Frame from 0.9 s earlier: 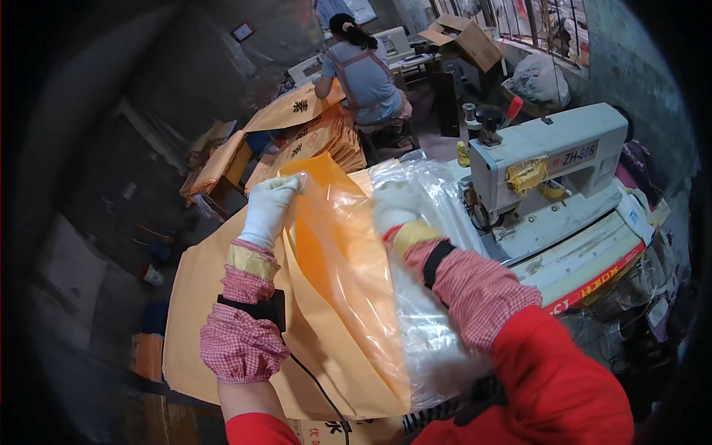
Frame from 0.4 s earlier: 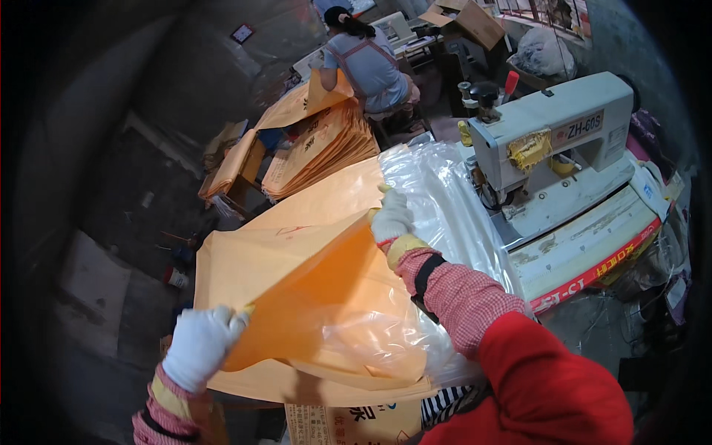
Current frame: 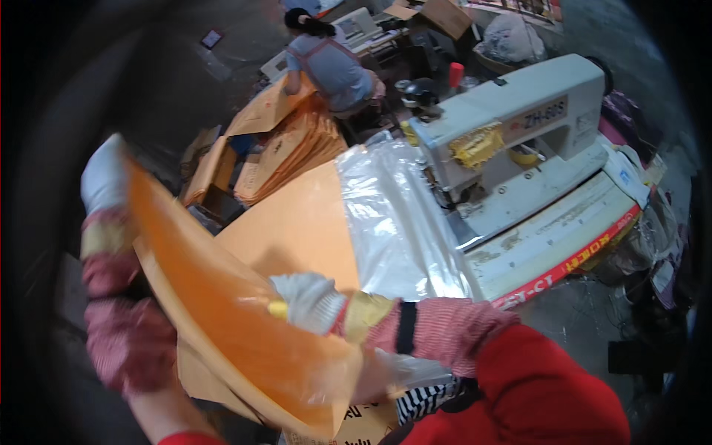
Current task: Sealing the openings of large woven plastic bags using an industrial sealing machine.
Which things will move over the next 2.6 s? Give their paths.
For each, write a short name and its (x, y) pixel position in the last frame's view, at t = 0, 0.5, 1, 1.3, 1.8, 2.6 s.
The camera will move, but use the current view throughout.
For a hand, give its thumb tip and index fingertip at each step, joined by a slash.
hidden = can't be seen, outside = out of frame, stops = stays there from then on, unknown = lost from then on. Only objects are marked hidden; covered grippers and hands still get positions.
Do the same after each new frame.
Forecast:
orange woven bag with clear plastic liner: (228, 311) (395, 300) (389, 302) (381, 287) (356, 227) (362, 263)
left hand: (120, 152)/(125, 156) (412, 186)/(415, 182) (424, 202)/(422, 198) (373, 149)/(370, 140) (513, 288)/(524, 251) (520, 383)/(497, 366)
right hand: (270, 306)/(280, 296) (514, 316)/(506, 308) (500, 339)/(498, 329) (452, 243)/(452, 233) (448, 223)/(443, 219) (439, 229)/(435, 224)

